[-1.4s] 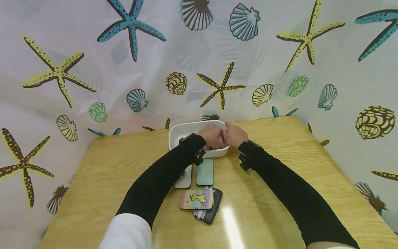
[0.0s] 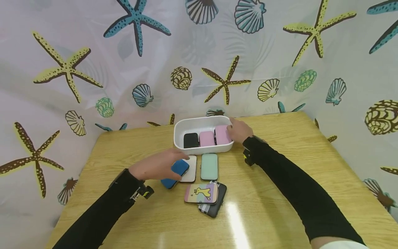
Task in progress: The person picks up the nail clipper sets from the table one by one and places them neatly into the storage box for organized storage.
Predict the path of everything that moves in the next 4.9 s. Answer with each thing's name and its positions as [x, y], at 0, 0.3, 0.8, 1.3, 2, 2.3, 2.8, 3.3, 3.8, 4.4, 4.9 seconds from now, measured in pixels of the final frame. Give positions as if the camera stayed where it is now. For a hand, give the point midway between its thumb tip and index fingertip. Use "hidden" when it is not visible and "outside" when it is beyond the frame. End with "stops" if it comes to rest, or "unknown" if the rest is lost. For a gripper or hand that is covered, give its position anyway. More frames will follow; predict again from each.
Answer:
blue nail clipper case: [175, 174] [177, 173] [177, 174] [177, 175] [179, 170] [184, 152] [200, 131] [207, 133] [210, 137] stops
left hand: [188, 167] [180, 175] [180, 172] [180, 173] [186, 167] [192, 151] [204, 131] [210, 132] [212, 138] stops

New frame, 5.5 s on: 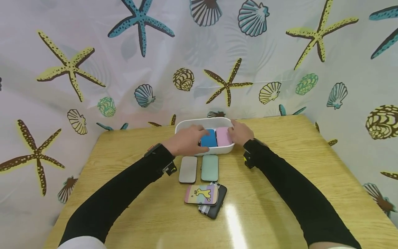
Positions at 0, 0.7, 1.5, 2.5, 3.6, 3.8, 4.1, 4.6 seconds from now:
giraffe cartoon nail clipper case: [201, 194] [201, 194] [204, 195] [204, 197] [199, 175] [195, 152] [191, 134] [195, 134]
left hand: [210, 142] [203, 188] [206, 196] [204, 196] [204, 171] [200, 150] [196, 133] [196, 133]

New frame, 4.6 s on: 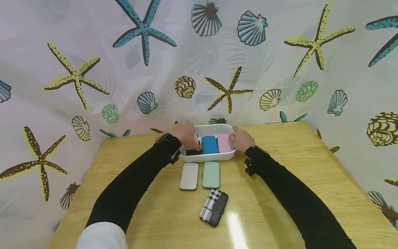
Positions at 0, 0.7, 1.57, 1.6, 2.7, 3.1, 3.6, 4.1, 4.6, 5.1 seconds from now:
giraffe cartoon nail clipper case: [196, 140] [197, 146] [196, 146] [196, 146] [193, 147] stops
black plaid nail clipper case: [213, 207] [213, 207] [213, 207] [213, 207] [213, 207] [213, 207] [215, 209] [216, 209] [216, 208] [219, 179]
left hand: [197, 139] [198, 151] [197, 144] [197, 144] [205, 149] [220, 184] [219, 206] [219, 207] [220, 207] [223, 177]
right hand: [231, 130] [231, 130] [231, 130] [231, 130] [231, 129] [231, 129] [231, 129] [231, 134] [232, 138] [232, 137]

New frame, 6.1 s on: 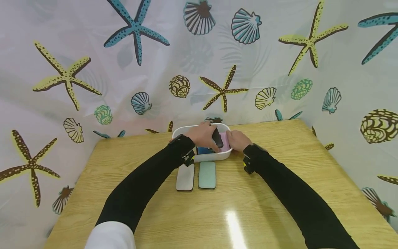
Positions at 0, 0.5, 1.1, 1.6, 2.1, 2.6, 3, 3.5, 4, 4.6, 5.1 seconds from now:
mint green nail clipper case: [207, 175] [207, 175] [207, 175] [207, 175] [207, 175] [207, 175] [207, 175] [208, 175] [209, 178] [212, 178] [207, 145]
left hand: [219, 138] [222, 142] [228, 140] [225, 137] [215, 135] [212, 162] [212, 175] [211, 175] [211, 178] [215, 177] [211, 146]

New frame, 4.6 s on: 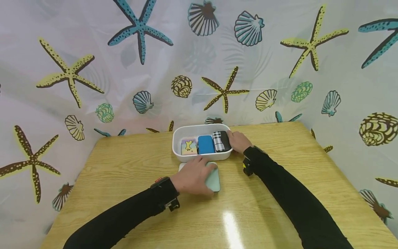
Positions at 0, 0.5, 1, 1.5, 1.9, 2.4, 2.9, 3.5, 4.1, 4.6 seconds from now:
mint green nail clipper case: [213, 178] [209, 145] [207, 140] [210, 142] [209, 143] [209, 143] stops
left hand: [216, 176] [212, 146] [209, 139] [211, 141] [212, 143] [213, 141] [213, 142] [214, 140] [220, 140] [216, 139]

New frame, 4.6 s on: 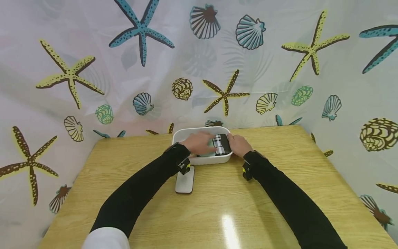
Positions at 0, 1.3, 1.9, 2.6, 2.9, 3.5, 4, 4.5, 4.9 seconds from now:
white nail clipper case: [185, 180] [187, 179] [187, 180] [188, 183] [188, 184] [192, 169] [189, 148] stops
left hand: [216, 142] [192, 179] [192, 179] [192, 182] [192, 183] [196, 168] [193, 149] [194, 145] [195, 146]

